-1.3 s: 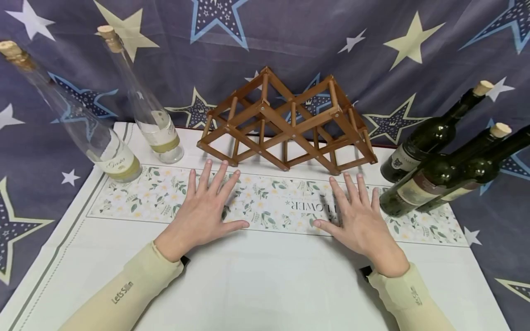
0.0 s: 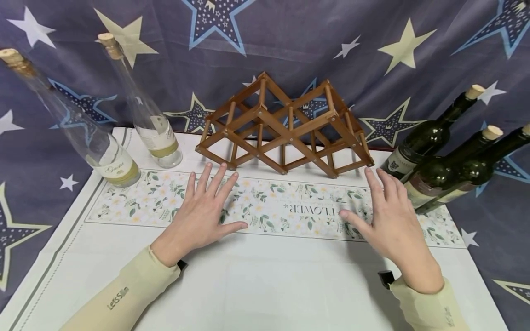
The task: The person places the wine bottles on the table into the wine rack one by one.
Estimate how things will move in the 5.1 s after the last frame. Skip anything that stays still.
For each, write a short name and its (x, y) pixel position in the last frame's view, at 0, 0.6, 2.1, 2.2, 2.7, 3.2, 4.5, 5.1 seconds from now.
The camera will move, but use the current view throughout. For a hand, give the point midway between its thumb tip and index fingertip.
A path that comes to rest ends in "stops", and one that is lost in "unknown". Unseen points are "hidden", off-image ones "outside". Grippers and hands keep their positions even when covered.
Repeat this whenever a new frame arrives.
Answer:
green wine bottle with cream and mauve picture label: (429, 181) (429, 181) (425, 180) (425, 180) (422, 183) (419, 183) (373, 186) (334, 190)
right hand: (347, 190) (388, 181) (444, 163) (445, 163) (442, 163) (448, 165) (398, 169) (363, 180)

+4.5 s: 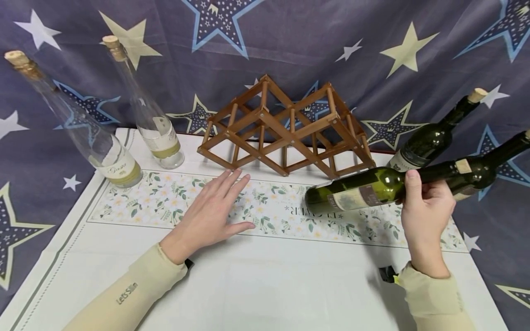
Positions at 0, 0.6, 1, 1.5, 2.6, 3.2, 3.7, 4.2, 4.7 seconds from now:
green wine bottle with cream and mauve picture label: (374, 188) (335, 193) (323, 194) (312, 196) (303, 197) (299, 196) (297, 198) (297, 203) (298, 207)
left hand: (245, 200) (253, 200) (260, 202) (268, 202) (260, 197) (256, 196) (253, 197) (253, 201) (254, 203)
right hand: (400, 172) (364, 183) (354, 185) (343, 188) (327, 196) (318, 203) (319, 203) (316, 202) (314, 205)

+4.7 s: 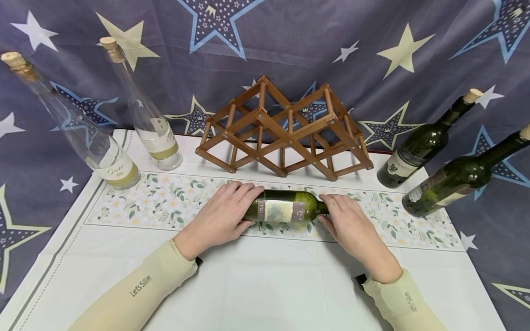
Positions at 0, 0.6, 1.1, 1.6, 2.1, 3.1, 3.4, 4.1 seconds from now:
green wine bottle with cream and mauve picture label: (296, 207) (297, 213) (302, 214) (313, 213) (327, 212) (361, 210) (371, 207) (376, 202)
left hand: (252, 204) (254, 208) (256, 207) (249, 204) (242, 205) (224, 202) unknown
right hand: (312, 205) (312, 213) (318, 215) (330, 218) (345, 222) (375, 226) (383, 227) (388, 225)

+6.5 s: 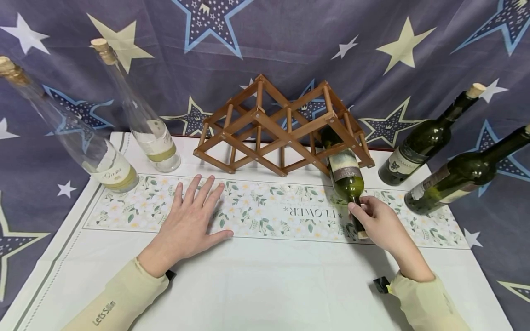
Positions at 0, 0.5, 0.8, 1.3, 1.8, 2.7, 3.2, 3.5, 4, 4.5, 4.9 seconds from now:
green wine bottle with cream and mauve picture label: (347, 175) (344, 167) (342, 163) stops
right hand: (345, 200) (341, 192) (339, 188) (338, 184) (346, 181) (387, 183) (426, 177) (453, 172) (488, 161) (491, 149) (488, 149)

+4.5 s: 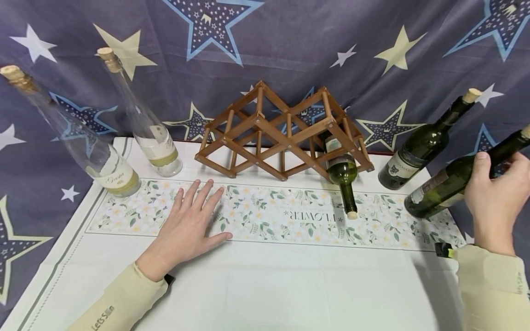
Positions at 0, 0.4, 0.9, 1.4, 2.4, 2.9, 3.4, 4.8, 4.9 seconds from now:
green wine bottle with front and back labels: (458, 180) (457, 180) (454, 183) (448, 185) (453, 179) (443, 174) hidden (342, 177) (339, 178)
right hand: (488, 152) (486, 152) (483, 155) (481, 155) (503, 167) (498, 162) unknown

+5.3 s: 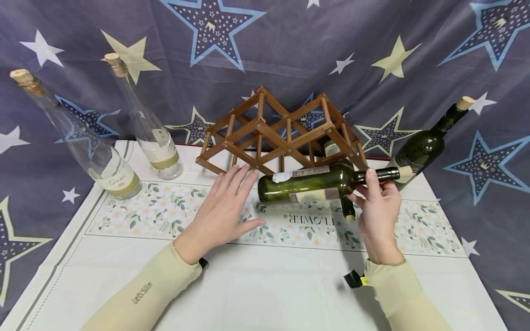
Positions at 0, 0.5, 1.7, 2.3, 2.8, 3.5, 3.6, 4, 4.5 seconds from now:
green wine bottle with front and back labels: (326, 183) (312, 187) (297, 193) (294, 192) (288, 191) (290, 200) (290, 202) (292, 208) (294, 209)
left hand: (255, 196) (263, 196) (263, 197) (258, 196) (253, 195) (250, 202) (250, 203) stops
right hand: (361, 170) (343, 173) (328, 177) (325, 187) (330, 196) (311, 196) (310, 197) (308, 205) (309, 208)

